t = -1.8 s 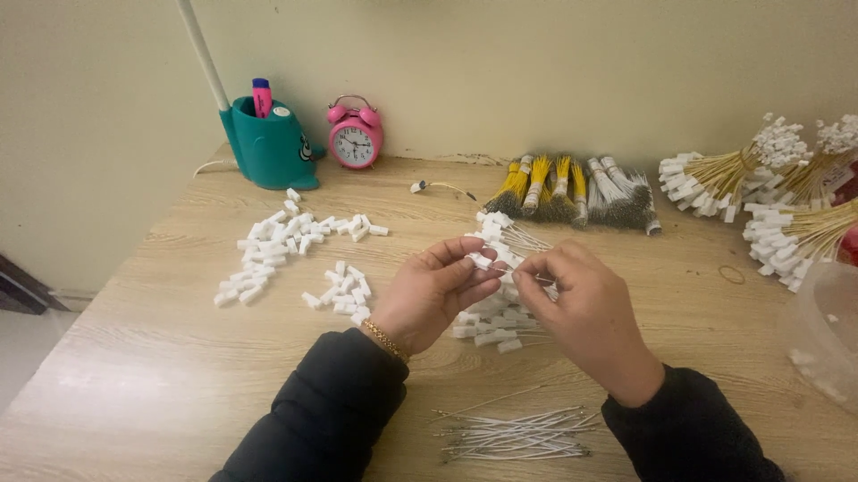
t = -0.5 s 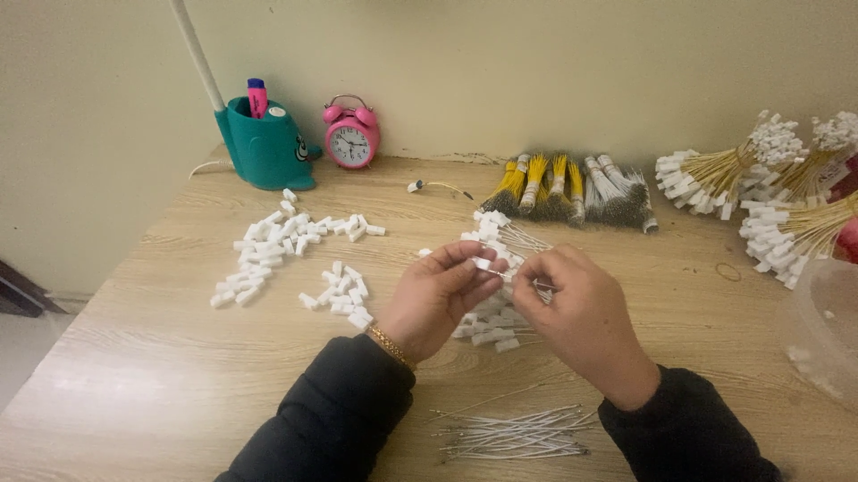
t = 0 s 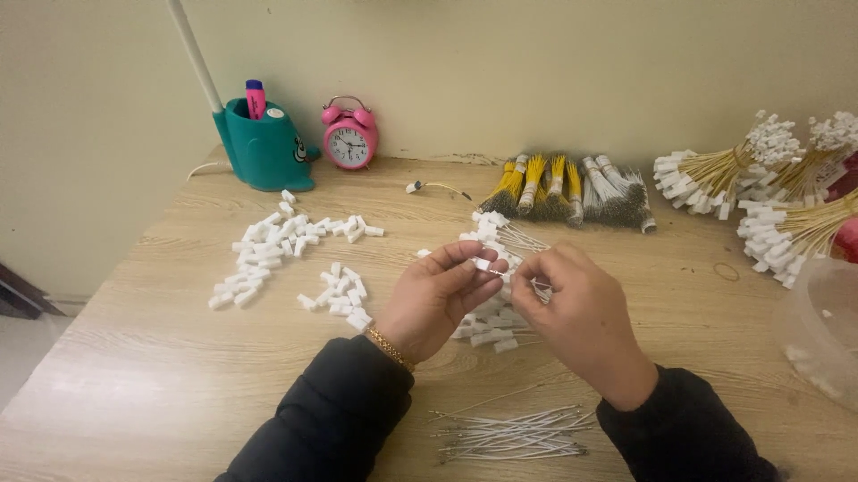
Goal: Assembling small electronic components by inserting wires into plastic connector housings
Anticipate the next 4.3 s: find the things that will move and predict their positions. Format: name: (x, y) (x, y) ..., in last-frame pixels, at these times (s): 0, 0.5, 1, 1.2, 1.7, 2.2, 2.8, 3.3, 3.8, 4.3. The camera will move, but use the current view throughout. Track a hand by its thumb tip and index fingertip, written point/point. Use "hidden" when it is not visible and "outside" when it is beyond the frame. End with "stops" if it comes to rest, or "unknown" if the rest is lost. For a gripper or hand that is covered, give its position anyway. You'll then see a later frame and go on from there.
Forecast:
thin white wire: (507, 276) (506, 274) (505, 275) (507, 277) (524, 285) hidden hidden hidden hidden hidden
white plastic connector housing: hidden hidden hidden hidden hidden hidden hidden (439, 274) (465, 269) (459, 269)
thin white wire: hidden hidden hidden hidden hidden (491, 400) (499, 339) (506, 283) (504, 262) (498, 267)
left hand: (473, 263)/(480, 248) (471, 264)/(479, 248) (476, 264)/(483, 249) (480, 268)/(488, 253) (484, 275)/(492, 259) (364, 286)/(380, 267) (369, 326)/(378, 313) (446, 290)/(441, 265) (465, 276)/(467, 261) (450, 269)/(461, 256)
right hand: (514, 281)/(522, 285) (514, 279)/(522, 285) (511, 280)/(517, 285) (509, 280)/(515, 285) (505, 281)/(507, 286) (508, 302)/(503, 295) (477, 397)/(483, 403) (508, 300)/(497, 292) (502, 264)/(502, 264) (496, 275)/(498, 269)

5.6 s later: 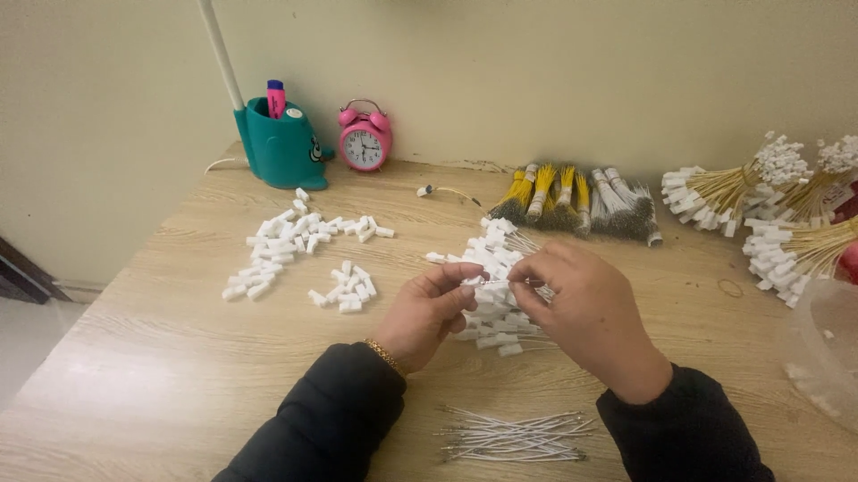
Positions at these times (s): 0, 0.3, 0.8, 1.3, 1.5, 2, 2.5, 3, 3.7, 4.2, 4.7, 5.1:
white plastic connector housing: hidden hidden hidden hidden hidden hidden hidden (449, 290) (460, 282) (473, 288) (475, 292) (465, 289)
thin white wire: hidden hidden hidden hidden hidden hidden hidden hidden (489, 334) (500, 292) (508, 282) (510, 279)
left hand: (476, 292)/(481, 269) (473, 291)/(479, 269) (474, 289)/(478, 264) (484, 295)/(485, 273) (483, 294)/(483, 274) (490, 297)/(488, 279) (449, 285)/(444, 246) (454, 302)/(460, 273) (468, 290)/(466, 263) (467, 279)/(480, 269) (472, 281)/(479, 284) (459, 272)/(471, 269)
right hand: (514, 283)/(515, 282) (508, 288)/(512, 288) (507, 283)/(509, 286) (509, 289)/(509, 290) (506, 285)/(504, 289) (498, 287)/(498, 291) (516, 291)/(518, 270) (478, 408)/(492, 415) (486, 333)/(481, 327) (503, 298)/(497, 295) (512, 283)/(505, 285) (510, 283)/(506, 286)

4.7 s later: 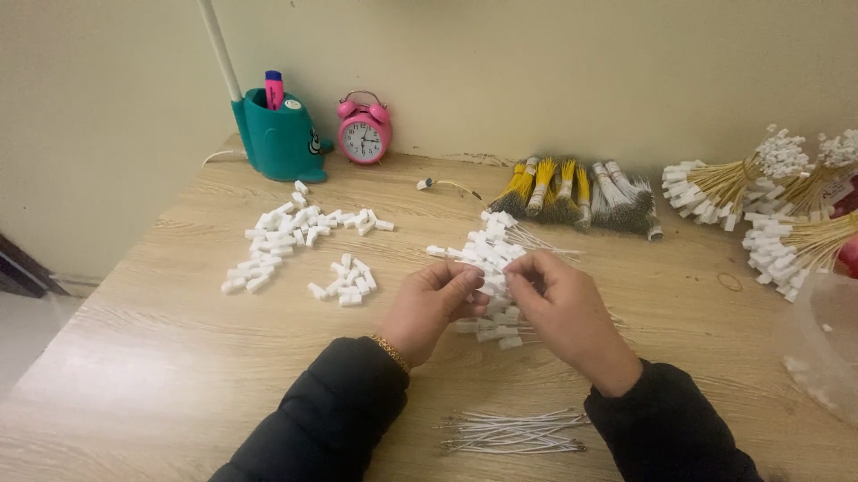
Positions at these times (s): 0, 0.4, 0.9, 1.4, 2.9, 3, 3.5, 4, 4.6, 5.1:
thin white wire: (509, 273) (511, 270) (518, 273) (517, 275) (530, 289) (527, 280) (525, 257) (525, 251) (517, 262) (503, 266)
white plastic connector housing: hidden hidden hidden hidden hidden hidden hidden hidden (436, 249) (469, 261)
left hand: (473, 273)/(480, 276) (460, 264)/(472, 261) (459, 269)/(464, 246) (467, 267)/(470, 255) (485, 294)/(482, 256) (486, 294)/(482, 258) (430, 253)/(439, 235) (373, 286)/(376, 278) (437, 248)/(432, 243) (458, 249)/(462, 244)
right hand: (513, 274)/(506, 277) (512, 274)/(507, 277) (508, 276)/(506, 281) (512, 276)/(509, 276) (500, 294)/(510, 292) (502, 293)/(509, 292) (526, 261)/(520, 263) (529, 248)/(517, 250) (515, 267)/(512, 268) (508, 264)/(500, 265)

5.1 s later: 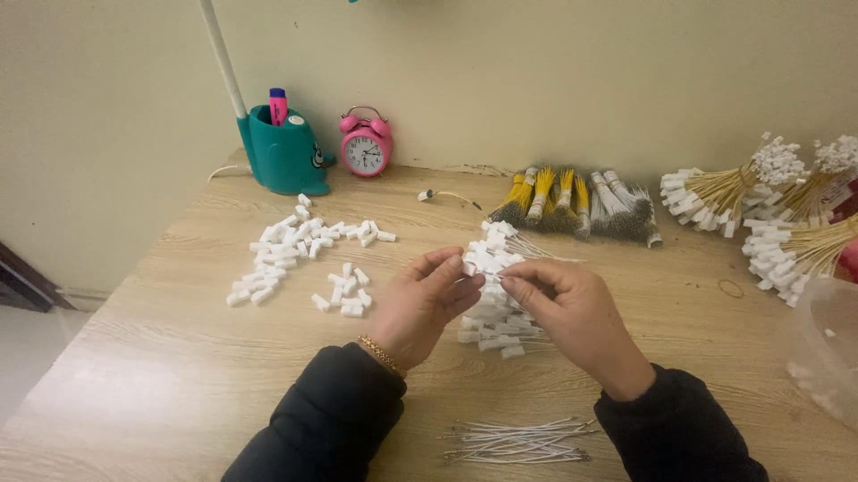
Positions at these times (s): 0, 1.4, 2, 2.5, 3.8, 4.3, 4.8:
white plastic connector housing: (469, 270) (479, 272) (488, 280) hidden hidden hidden hidden
thin white wire: hidden hidden hidden hidden hidden (490, 316) (508, 286)
left hand: (458, 259)/(462, 254) (470, 267)/(468, 264) (479, 275)/(477, 274) (446, 269)/(429, 240) (392, 294)/(390, 298) (391, 299)/(389, 298) (470, 288)/(474, 270)
right hand: (507, 273)/(499, 274) (505, 287)/(508, 292) (501, 288)/(500, 293) (514, 275)/(510, 278) (492, 408)/(494, 418) (498, 325)/(478, 316) (515, 286)/(505, 286)

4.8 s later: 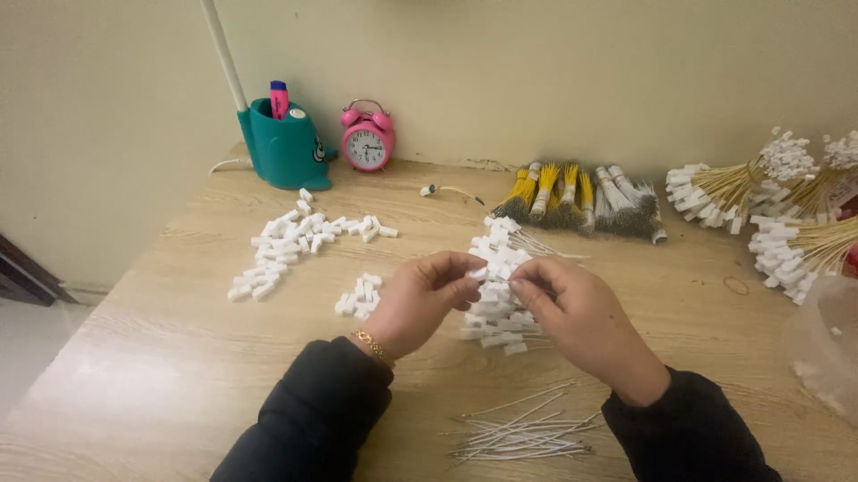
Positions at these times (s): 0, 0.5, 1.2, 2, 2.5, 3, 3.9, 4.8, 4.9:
white plastic connector housing: (476, 273) (478, 277) (483, 284) (489, 285) hidden hidden hidden hidden hidden
white wire with attached connector: (434, 292) (434, 292) (434, 292) (434, 292) (434, 292) (434, 292) (416, 306) (486, 278) (458, 298)
left hand: (474, 284)/(478, 265) (482, 291)/(482, 268) (483, 295)/(485, 273) (490, 296)/(488, 276) (454, 279)/(459, 252) (393, 290)/(387, 269) (412, 295)/(412, 296) (474, 243)/(483, 233) (418, 241)/(430, 228)
right hand: (519, 281)/(510, 282) (525, 284)/(520, 292) (517, 289)/(518, 300) (508, 290)/(514, 298) (512, 275)/(510, 278) (487, 367)/(493, 361) (494, 395)/(499, 406) (580, 271)/(583, 282) (574, 270)/(574, 277)

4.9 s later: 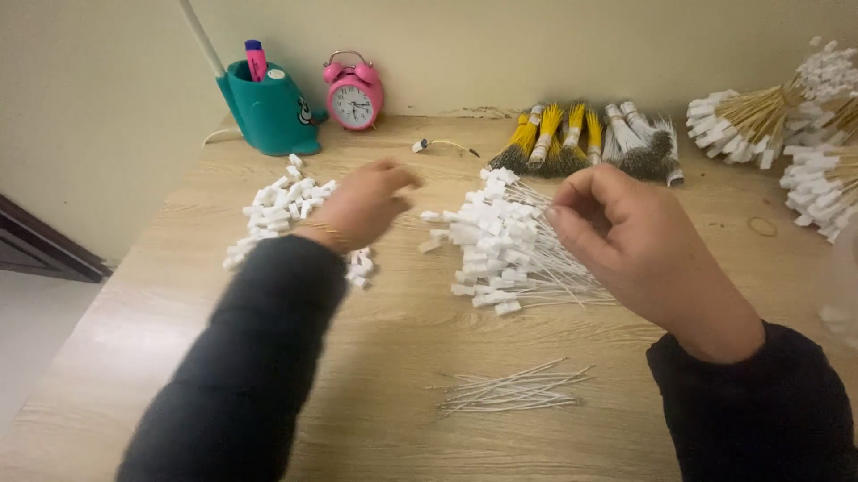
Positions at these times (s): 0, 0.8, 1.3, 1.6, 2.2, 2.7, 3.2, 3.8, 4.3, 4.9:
thin white wire: (551, 210) (531, 219) (527, 227) (515, 232) (508, 234) (505, 236) (495, 239) (487, 243) (527, 221) hidden
white plastic connector housing: hidden hidden (392, 190) (460, 228) (461, 229) (468, 234) (471, 236) (474, 238) hidden hidden
left hand: (407, 199)/(420, 184) (365, 241)/(362, 248) (387, 195)/(400, 189) (450, 221)/(460, 205) (448, 217)/(465, 226) (450, 215)/(468, 232) (453, 217)/(468, 235) (458, 217)/(467, 236) (384, 220)/(380, 202) (376, 256)/(371, 253)
right hand: (555, 218)/(556, 226) (537, 225)/(535, 226) (529, 234)/(526, 231) (520, 239)/(515, 233) (506, 240)/(511, 241) (504, 238)/(511, 241) (496, 242)/(502, 247) (491, 242)/(493, 247) (527, 223)/(522, 209) (486, 382)/(494, 374)

